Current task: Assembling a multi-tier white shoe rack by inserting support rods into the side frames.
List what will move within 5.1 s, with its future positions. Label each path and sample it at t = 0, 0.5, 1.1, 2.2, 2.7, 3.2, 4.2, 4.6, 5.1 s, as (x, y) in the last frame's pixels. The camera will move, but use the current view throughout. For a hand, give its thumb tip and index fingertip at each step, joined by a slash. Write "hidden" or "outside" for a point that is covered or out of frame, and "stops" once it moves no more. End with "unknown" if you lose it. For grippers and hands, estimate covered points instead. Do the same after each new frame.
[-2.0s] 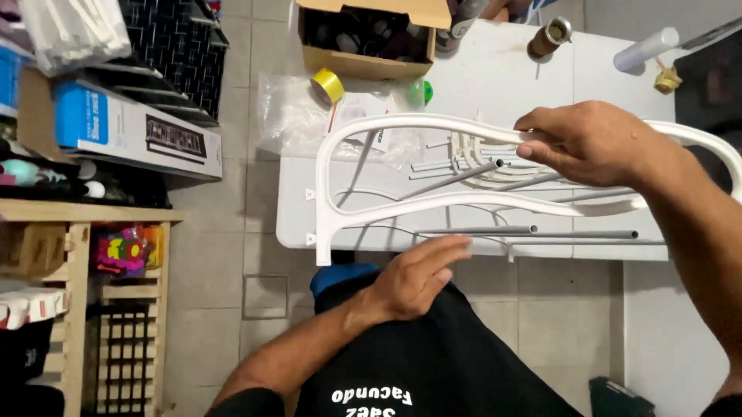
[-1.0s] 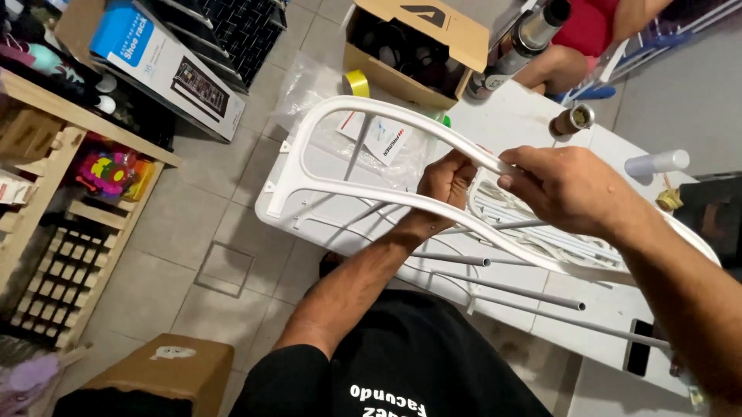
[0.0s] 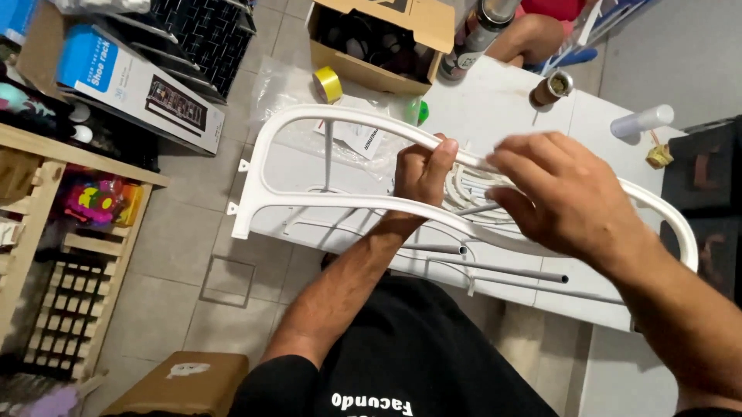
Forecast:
white shoe rack with wavy side frames and rods: (452, 220) (455, 222) (454, 225) (457, 221) (454, 222) (459, 225) (442, 230) stops
left hand: (448, 144)/(447, 168) (464, 251)/(467, 248) (473, 245)/(479, 244) (478, 239)/(478, 243) (477, 248)/(461, 252) (479, 239)/(474, 251) (545, 192)/(556, 182) (549, 189)/(562, 177) (557, 179)/(534, 199)
right hand: (486, 200)/(488, 167) (490, 256)/(485, 231) (488, 255)/(485, 232) (491, 252)/(484, 223) (488, 252)/(476, 222) (489, 262)/(495, 233) (558, 187)/(548, 175) (556, 185)/(546, 168) (552, 190)/(558, 145)

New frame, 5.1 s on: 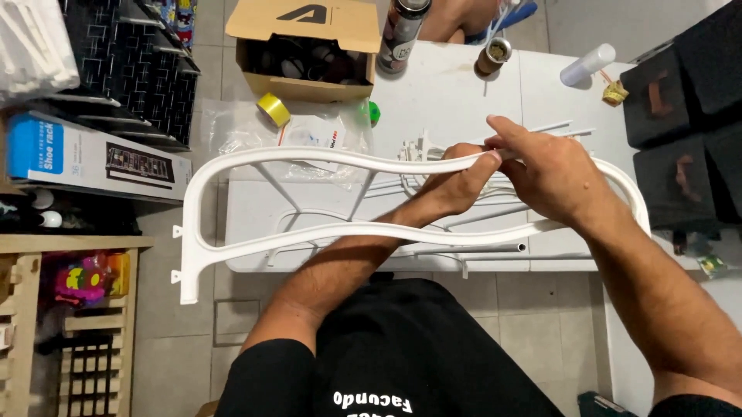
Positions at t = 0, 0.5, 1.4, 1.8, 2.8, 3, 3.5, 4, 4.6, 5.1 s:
white shoe rack with wavy side frames and rods: (401, 232) (399, 221) (414, 233) (410, 237) (414, 230) (413, 229) (422, 231) (422, 233) (426, 227) (425, 226)
left hand: (495, 156)/(481, 179) (453, 174)/(470, 164) (503, 238)/(514, 250) (506, 243)/(518, 251) (513, 236)/(523, 243) (517, 235)/(525, 241) (525, 235)/(532, 238) (520, 233)/(525, 242) (520, 231)/(536, 226) (530, 231)/(543, 214)
right hand: (500, 164)/(491, 120) (530, 186)/(519, 144) (543, 236)/(534, 224) (544, 243)/(537, 228) (543, 234)/(537, 221) (541, 234)/(535, 221) (538, 240)/(536, 225) (531, 236)/(535, 227) (541, 234)/(538, 217) (543, 230)/(540, 213)

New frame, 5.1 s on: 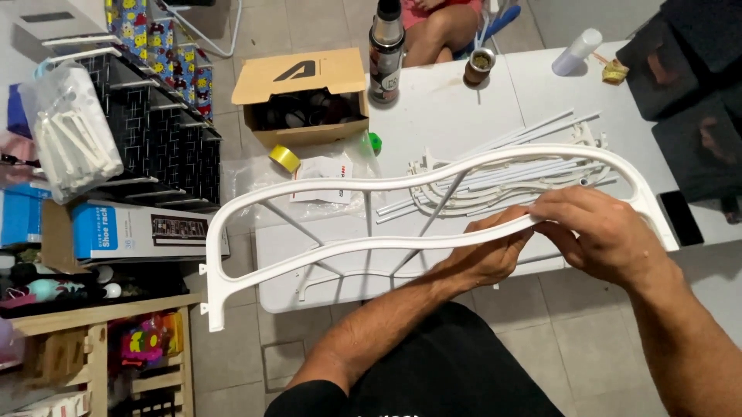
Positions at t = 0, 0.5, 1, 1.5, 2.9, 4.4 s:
white shoe rack with wavy side frames and rods: (427, 242) (428, 249) (427, 249) (430, 257) (434, 258) (442, 267)
left hand: (528, 230)/(538, 210) (520, 231)/(529, 234) (531, 234)/(531, 233) (536, 195)/(546, 189) (582, 181)/(575, 195) (591, 155)/(587, 184)
right hand: (540, 226)/(532, 210) (540, 231)/(532, 215) (538, 230)/(529, 218) (601, 179)/(596, 149) (592, 162)/(582, 151) (590, 169)/(587, 151)

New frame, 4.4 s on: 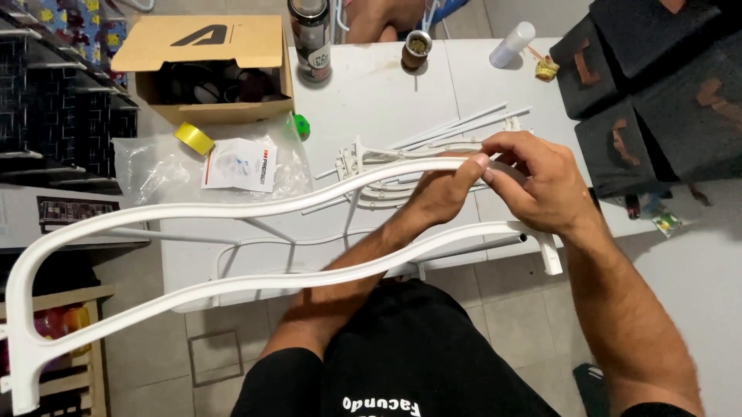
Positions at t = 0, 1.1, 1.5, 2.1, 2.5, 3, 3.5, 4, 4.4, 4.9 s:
left hand: (486, 152)/(484, 182) (491, 280)/(491, 252) (532, 234)/(528, 245) (537, 235)/(539, 245) (533, 229)/(535, 229) (543, 233)/(534, 231) (552, 243)/(532, 237) (544, 233)/(537, 231) (539, 229)/(535, 219) (535, 231)/(530, 225)
right hand: (485, 167)/(482, 147) (540, 259)/(536, 214) (536, 252)/(547, 205) (542, 249)/(554, 206) (538, 255)/(545, 212) (539, 251)/(547, 207) (537, 253)/(544, 212) (538, 248)/(546, 213) (534, 246)/(543, 214) (532, 247)/(541, 217)

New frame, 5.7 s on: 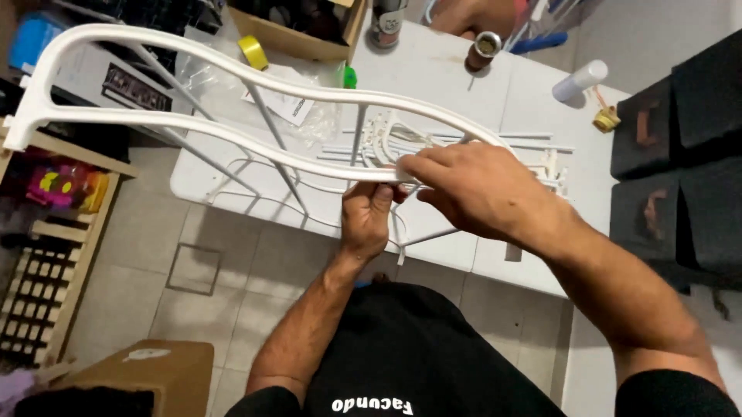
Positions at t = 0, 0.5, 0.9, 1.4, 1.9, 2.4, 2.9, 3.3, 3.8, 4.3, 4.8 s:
left hand: (386, 186)/(401, 191) (397, 180)/(401, 202) (396, 177)/(400, 203) (400, 182)/(398, 206) (391, 198)/(404, 191) (402, 198)/(407, 185) (357, 191)/(367, 174) (364, 194)/(375, 180) (395, 187)/(401, 195) (391, 188)/(395, 201) (309, 193)/(305, 198)
right hand: (425, 196)/(403, 164) (403, 187)/(387, 166) (403, 188)/(377, 157) (402, 188)/(375, 154) (383, 230)/(370, 149) (386, 234)/(377, 154) (535, 185)/(512, 124) (673, 154)/(620, 122) (392, 187)/(413, 184) (389, 184)/(405, 194) (382, 194)/(391, 184)

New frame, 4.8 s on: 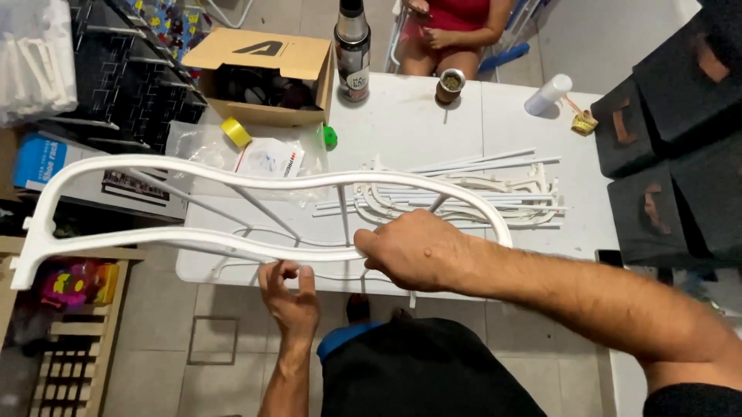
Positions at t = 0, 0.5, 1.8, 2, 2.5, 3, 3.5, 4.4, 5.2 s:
white shoe rack with wavy side frames and rods: (290, 247) (317, 242) (420, 208) (420, 215) (442, 220) (454, 233) (444, 245) (462, 244) (457, 252)
left hand: (304, 266)/(300, 272) (320, 255)/(325, 258) (469, 250)/(467, 246) (472, 253)/(466, 249) (467, 256)/(467, 258) (443, 320)/(455, 294) (285, 215)/(297, 171) (298, 197)/(304, 202) (295, 258)/(327, 254)
right hand: (370, 263)/(377, 251) (411, 265)/(416, 253) (510, 260)/(520, 262) (505, 259)/(516, 263) (558, 263)/(566, 233) (644, 213)/(625, 200) (636, 229)/(624, 231) (627, 222)/(608, 227) (651, 262)/(625, 277)

